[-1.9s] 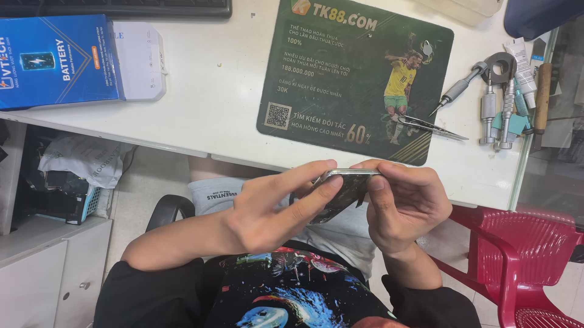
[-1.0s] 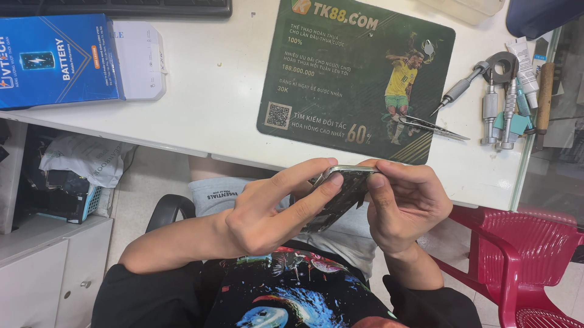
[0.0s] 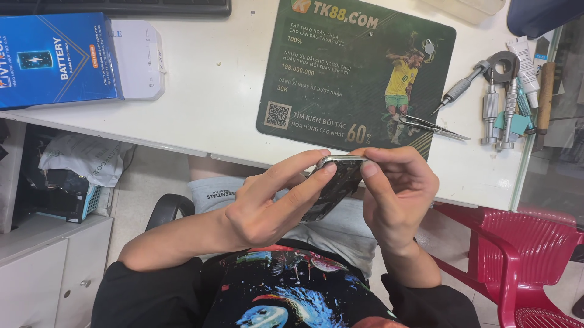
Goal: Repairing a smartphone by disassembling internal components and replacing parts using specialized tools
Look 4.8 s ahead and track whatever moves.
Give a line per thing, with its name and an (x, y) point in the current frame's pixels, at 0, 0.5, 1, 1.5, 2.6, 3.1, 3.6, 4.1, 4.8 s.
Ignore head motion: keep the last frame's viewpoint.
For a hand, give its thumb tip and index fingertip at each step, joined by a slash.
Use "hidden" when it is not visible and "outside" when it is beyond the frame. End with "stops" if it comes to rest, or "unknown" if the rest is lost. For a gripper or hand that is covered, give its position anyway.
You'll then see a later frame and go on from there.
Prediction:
opened smartphone chassis: (333, 186) (298, 143) (300, 116) stops
curved metal tweezers: (435, 128) (435, 128) (427, 121) (394, 91) (380, 117) (365, 138) (380, 103) (367, 103) (375, 96)
left hand: (314, 186)/(329, 172) (306, 101)/(313, 87) (340, 95)/(344, 93) (329, 151)/(339, 102) (334, 146)/(342, 104) (332, 144)/(340, 104) (333, 147)/(338, 104) (338, 154)/(336, 91) (338, 152)/(338, 93)
right hand: (366, 164)/(371, 157) (431, 115)/(429, 104) (425, 119)/(424, 111) (388, 98)/(378, 81) (380, 125)/(373, 113) (373, 147)/(364, 135) (392, 108)/(378, 95) (358, 106)/(346, 106) (348, 104)/(345, 110)

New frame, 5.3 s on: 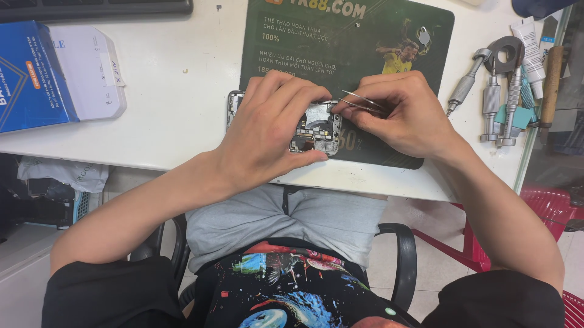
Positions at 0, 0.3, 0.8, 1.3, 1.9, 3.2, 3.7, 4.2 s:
opened smartphone chassis: (285, 123) (285, 122) (301, 110) (305, 136) (308, 135) (321, 142) (321, 146) (328, 149)
curved metal tweezers: (369, 105) (367, 103) (384, 85) (370, 105) (364, 97) (371, 61) stops
left hand: (332, 161)/(323, 99) (330, 162)/(324, 100) (352, 117)/(298, 63) (308, 115)/(294, 82) (306, 117)/(299, 86) (313, 118)/(305, 92) (309, 95)/(306, 95) (306, 104)/(301, 103)
right hand: (346, 110)/(334, 112) (342, 107)/(333, 110) (374, 91)/(378, 77) (357, 110)/(359, 98) (356, 104)/(355, 93) (359, 109)/(363, 99) (354, 113)/(351, 102) (353, 111)/(349, 100)

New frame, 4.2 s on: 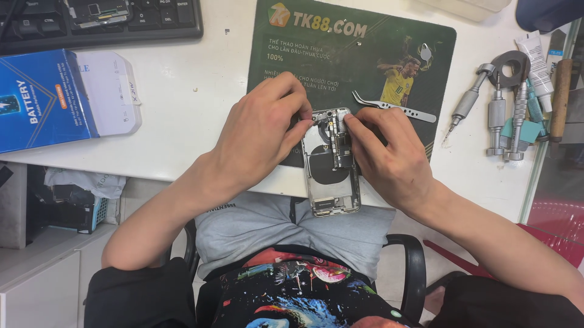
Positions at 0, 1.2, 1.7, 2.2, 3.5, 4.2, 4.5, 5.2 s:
right hand: (354, 126)/(349, 116) (337, 117)/(338, 111) (338, 111)/(340, 108) (341, 112)/(342, 109) (345, 119)/(337, 113) (345, 126)/(342, 118) (346, 125)/(342, 119) (353, 135)/(339, 118)

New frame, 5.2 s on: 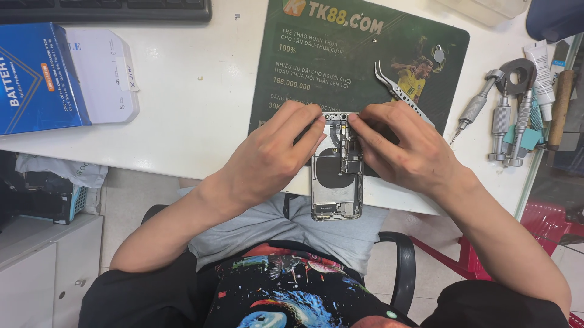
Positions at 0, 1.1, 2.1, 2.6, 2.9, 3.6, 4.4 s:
opened smartphone chassis: (337, 166) (341, 159) (331, 156) (337, 150) stops
left hand: (324, 129)/(319, 121) (330, 137)/(322, 113) (310, 171)/(305, 100) (331, 175)/(326, 102) (337, 176)/(324, 103) (338, 177)/(325, 104) (338, 178)/(326, 109)
right hand: (364, 137)/(352, 118) (373, 128)/(351, 105) (367, 134)/(339, 109) (364, 163)/(353, 153) (358, 159)/(349, 147) (361, 151)/(352, 145) (361, 153)/(350, 143)

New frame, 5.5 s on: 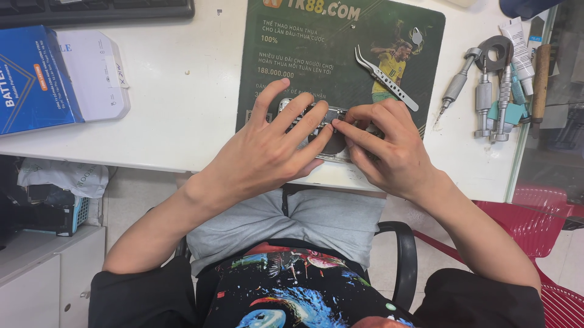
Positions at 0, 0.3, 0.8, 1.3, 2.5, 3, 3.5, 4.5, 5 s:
left hand: (323, 149)/(324, 122) (322, 153)/(325, 123) (307, 156)/(303, 89) (308, 154)/(301, 86) (307, 157)/(301, 87) (309, 154)/(301, 84) (309, 155)/(301, 85) (305, 157)/(305, 113) (307, 155)/(299, 117)
right hand: (355, 133)/(335, 122) (354, 133)/(336, 122) (333, 128)/(318, 118) (328, 125)/(311, 118) (327, 124)/(308, 120) (328, 117)/(310, 118) (326, 117)/(311, 106) (340, 119)/(311, 106) (333, 127)/(313, 104)

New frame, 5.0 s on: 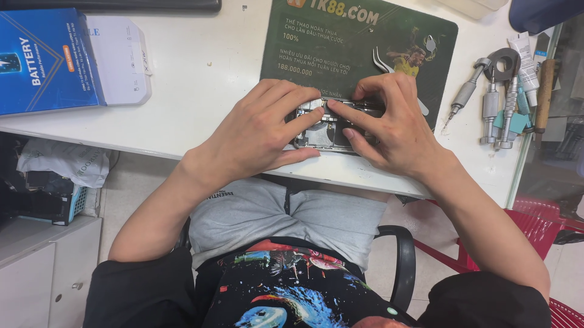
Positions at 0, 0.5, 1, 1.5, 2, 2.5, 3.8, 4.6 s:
gray precision screwdriver: (465, 92) (465, 92) (465, 92) (465, 92) (465, 92) (465, 92) (468, 85) (488, 48)
left hand: (321, 151)/(317, 113) (316, 156)/(318, 108) (315, 156)/(317, 109) (315, 155)/(312, 109) (321, 149)/(303, 123) (320, 154)/(321, 88) stops
right hand: (347, 124)/(330, 101) (326, 134)/(315, 124) (329, 131)/(315, 122) (327, 130)/(312, 123) (340, 138)/(324, 125) (386, 138)/(390, 113) (462, 82)/(497, 56) (457, 54)/(480, 36)

